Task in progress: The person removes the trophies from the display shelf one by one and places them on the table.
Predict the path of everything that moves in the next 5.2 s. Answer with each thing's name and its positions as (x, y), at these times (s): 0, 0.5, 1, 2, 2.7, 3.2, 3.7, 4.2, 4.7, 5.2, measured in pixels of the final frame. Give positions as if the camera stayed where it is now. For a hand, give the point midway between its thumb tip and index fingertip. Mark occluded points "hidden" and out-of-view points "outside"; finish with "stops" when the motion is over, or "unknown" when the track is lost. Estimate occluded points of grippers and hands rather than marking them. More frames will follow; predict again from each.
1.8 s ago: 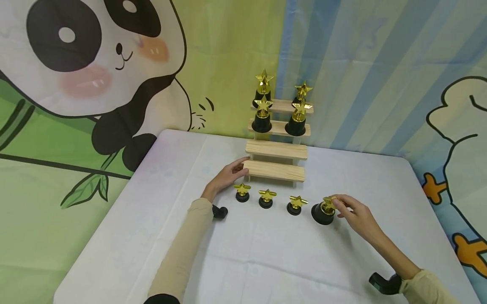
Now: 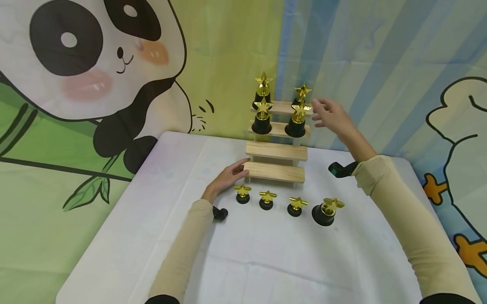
large gold star trophy: (297, 121) (297, 121) (297, 121) (296, 121) (295, 122) (295, 122) (295, 122) (293, 125) (283, 132) (263, 155)
right hand: (311, 99) (301, 100) (299, 99) (297, 102) (296, 103) (296, 103) (296, 104) (293, 106) (282, 113) (261, 135)

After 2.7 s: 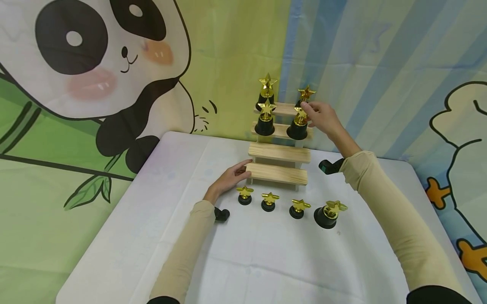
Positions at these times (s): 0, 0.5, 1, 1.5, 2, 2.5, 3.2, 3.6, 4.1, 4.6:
large gold star trophy: (298, 123) (298, 123) (298, 124) (297, 127) (287, 134) (266, 156) (250, 191) (247, 205) (245, 215) (243, 218)
right hand: (300, 104) (300, 105) (300, 106) (297, 108) (286, 114) (266, 136) (246, 174) (241, 190) (236, 204) (234, 208)

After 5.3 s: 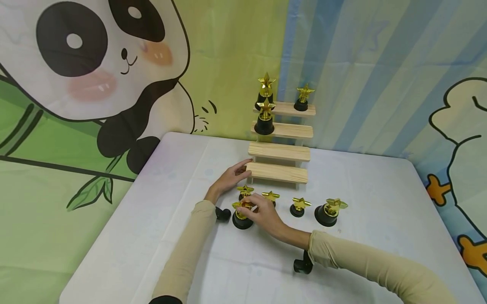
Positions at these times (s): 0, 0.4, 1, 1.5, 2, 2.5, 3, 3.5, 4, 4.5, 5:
right hand: (236, 209) (237, 210) (236, 210) (239, 210) (248, 193) (262, 148) (273, 123) (276, 105) (271, 96) (266, 97) (265, 100)

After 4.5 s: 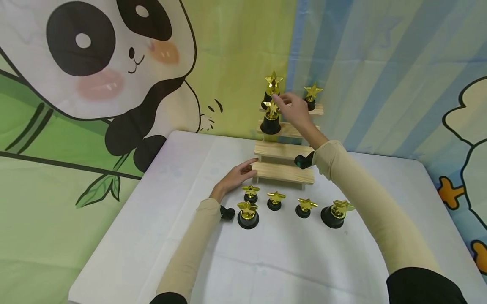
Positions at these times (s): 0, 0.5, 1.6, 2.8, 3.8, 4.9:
large gold star trophy: (271, 117) (271, 118) (271, 118) (271, 118) (272, 118) (275, 141)
right hand: (273, 96) (272, 100) (271, 100) (269, 99) (271, 98) (278, 119)

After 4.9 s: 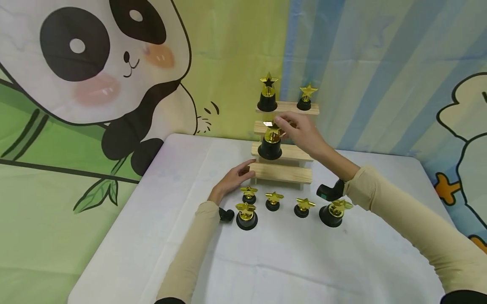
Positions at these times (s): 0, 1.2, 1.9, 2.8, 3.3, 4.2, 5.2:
large gold star trophy: (271, 141) (276, 199) (272, 211) (272, 218) (272, 222) stops
right hand: (273, 120) (280, 183) (272, 200) (270, 207) (270, 213) (271, 213) (293, 172)

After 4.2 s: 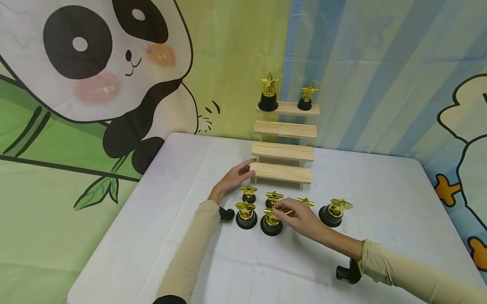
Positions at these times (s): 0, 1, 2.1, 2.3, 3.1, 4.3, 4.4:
right hand: (270, 212) (293, 171) (315, 101) (318, 89) (309, 79) (308, 84) (309, 85)

